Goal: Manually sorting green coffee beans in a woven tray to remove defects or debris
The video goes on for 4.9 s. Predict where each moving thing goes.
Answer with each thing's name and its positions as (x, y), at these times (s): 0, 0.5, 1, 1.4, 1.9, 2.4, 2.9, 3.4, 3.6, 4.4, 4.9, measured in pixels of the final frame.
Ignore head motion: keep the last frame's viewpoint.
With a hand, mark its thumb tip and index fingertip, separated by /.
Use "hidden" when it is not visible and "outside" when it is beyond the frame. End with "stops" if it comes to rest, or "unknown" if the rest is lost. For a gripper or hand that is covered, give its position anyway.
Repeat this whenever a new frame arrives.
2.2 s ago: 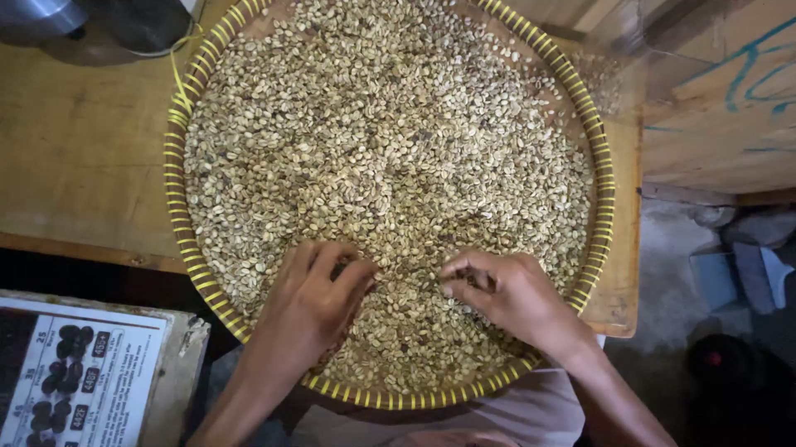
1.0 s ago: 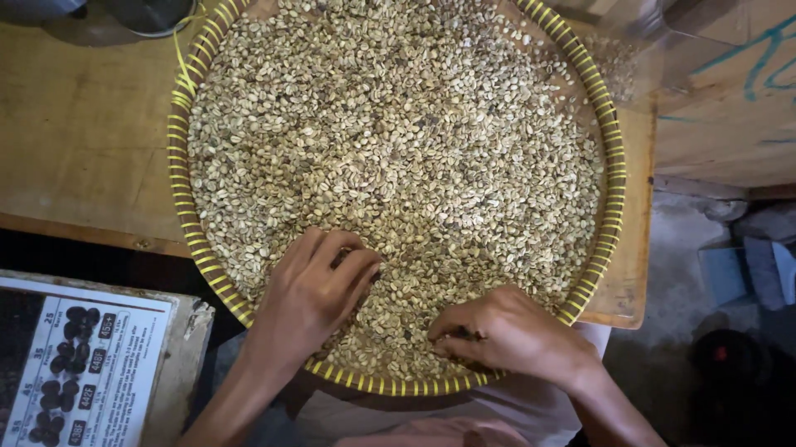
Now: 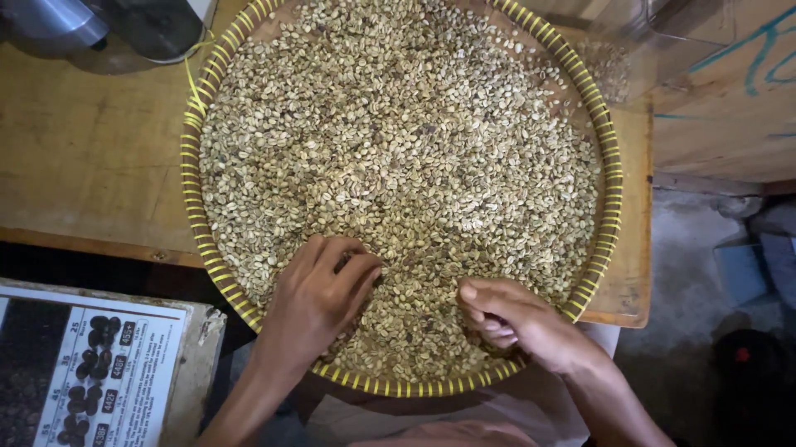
left hand: (374, 278)/(373, 261) (377, 289)/(379, 262) (381, 281)/(379, 276) (416, 325)/(412, 282) (410, 320)/(431, 297) (375, 265)/(378, 238) (359, 289)/(399, 242) (403, 315)/(426, 275) (404, 297)/(426, 276) (406, 303)/(411, 280) (404, 304)/(407, 282)
right hand: (461, 295)/(489, 319) (430, 356)/(422, 347) (453, 305)/(448, 317) (492, 265)/(499, 302) (452, 314)/(454, 295) (494, 252)/(484, 238) (472, 277)/(460, 241) (466, 297)/(453, 278) (454, 292)/(447, 275) (462, 301)/(458, 297) (477, 268)/(468, 288)

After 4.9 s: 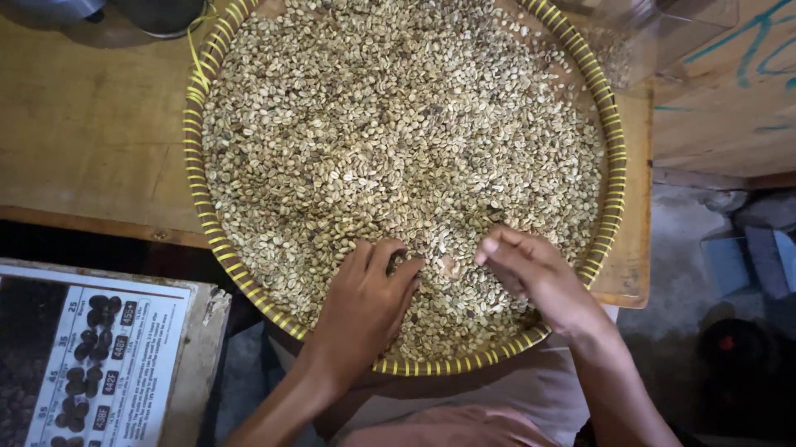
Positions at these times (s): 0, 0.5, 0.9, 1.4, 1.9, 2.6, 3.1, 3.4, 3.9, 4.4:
left hand: (414, 281)/(417, 259) (411, 281)/(419, 257) (417, 279)/(419, 255) (415, 282)/(417, 254) (414, 280)/(419, 256) (418, 280)/(418, 254) (441, 299)/(449, 277) (427, 282)/(432, 244) (355, 241)/(336, 197) (366, 244)/(384, 212)
right hand: (488, 245)/(478, 265) (427, 300)/(428, 284) (465, 272)/(454, 274) (480, 255)/(477, 256) (430, 248)/(422, 232) (445, 235)/(440, 238) (495, 192)/(462, 191) (497, 192)/(477, 203) (442, 192)/(435, 194) (459, 195)/(451, 191)

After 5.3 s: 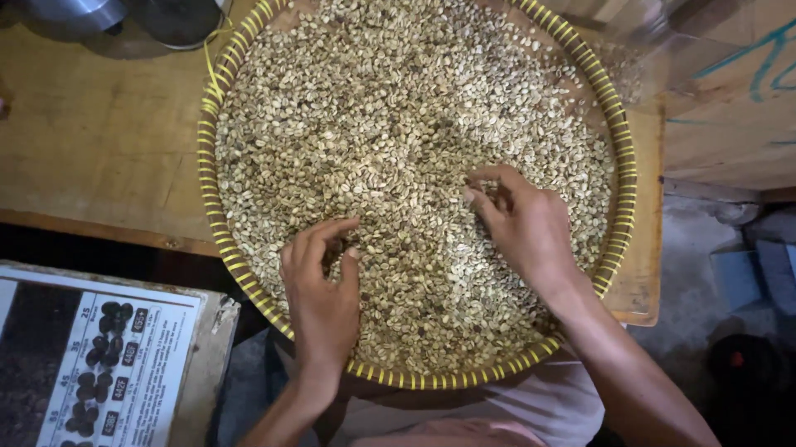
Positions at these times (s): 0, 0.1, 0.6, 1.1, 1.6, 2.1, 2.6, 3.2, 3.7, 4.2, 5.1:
small handful of green coffee beans: hidden hidden hidden hidden hidden hidden hidden hidden (465, 253) (478, 239) hidden
left hand: (352, 250)/(351, 228) (360, 252)/(351, 227) (360, 256)/(358, 231) (358, 260)/(371, 244) (370, 264)/(371, 242) (354, 264)/(368, 242) (359, 262)/(370, 243) (363, 264)/(372, 243) (374, 254)/(374, 240) (387, 261)/(383, 225) (333, 248)/(311, 199)
right hand: (468, 198)/(472, 178) (450, 223)/(445, 212) (407, 259)/(405, 257) (422, 288)/(413, 266) (441, 248)/(430, 237) (395, 276)/(373, 275) (390, 283)/(381, 278) (425, 264)/(415, 267) (456, 211)/(431, 225) (463, 205)/(422, 199) (488, 188)/(445, 185)

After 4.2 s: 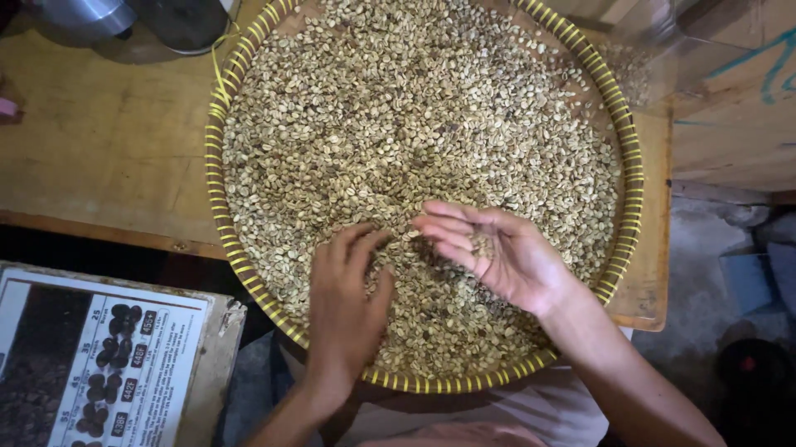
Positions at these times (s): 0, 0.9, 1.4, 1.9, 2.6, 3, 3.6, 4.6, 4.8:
left hand: (391, 266)/(387, 230) (337, 254)/(316, 205) (341, 254)/(332, 207) (357, 262)/(370, 215) (354, 256)/(358, 227) (378, 266)/(379, 239) (389, 273)/(385, 249) (389, 272)/(393, 252) (414, 277)/(405, 250)
right hand: (467, 211)/(426, 205) (492, 195)/(449, 191) (497, 199)/(457, 174) (497, 196)/(459, 177) (472, 218)/(463, 234) (424, 261)/(414, 251) (405, 306)/(399, 298) (451, 258)/(439, 263) (491, 227)/(497, 242)

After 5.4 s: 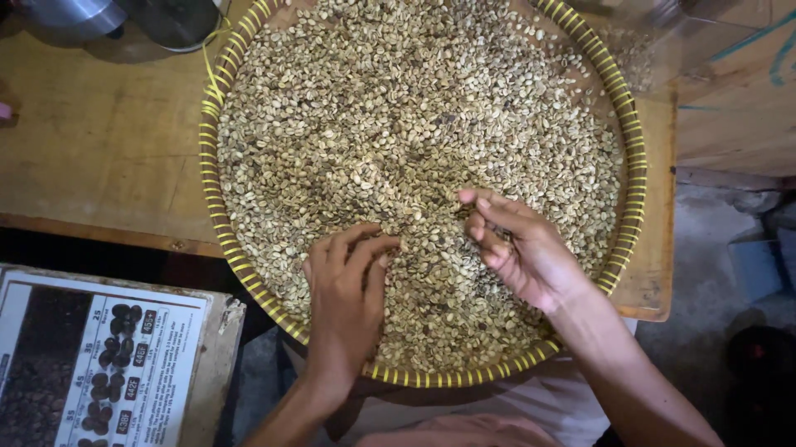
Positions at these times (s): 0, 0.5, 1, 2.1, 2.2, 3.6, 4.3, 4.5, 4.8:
left hand: (381, 260)/(394, 240) (390, 263)/(385, 246) (366, 258)/(384, 244) (388, 261)/(386, 240) (387, 262)/(385, 240) (413, 275)/(411, 244) (390, 282)/(411, 246) (394, 276)/(408, 247) (415, 277)/(416, 250)
right hand: (483, 208)/(459, 197) (433, 253)/(431, 234) (444, 234)/(428, 222) (483, 245)/(474, 205) (480, 251)/(469, 214) (474, 260)/(455, 247) (455, 287)/(446, 266) (456, 301)/(457, 302) (469, 257)/(458, 250)

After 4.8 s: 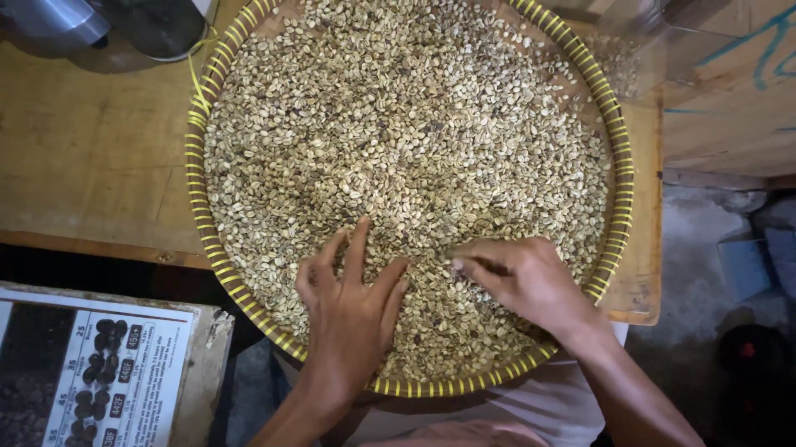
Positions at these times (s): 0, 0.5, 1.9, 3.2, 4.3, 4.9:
left hand: (404, 285)/(405, 258) (412, 294)/(417, 266) (392, 301)/(411, 294) (381, 280)/(387, 238) stops
right hand: (459, 264)/(447, 257) (452, 287)/(431, 277) (472, 266)/(453, 275) (430, 269)/(412, 252) (425, 250)/(417, 240) (414, 247)/(408, 235)

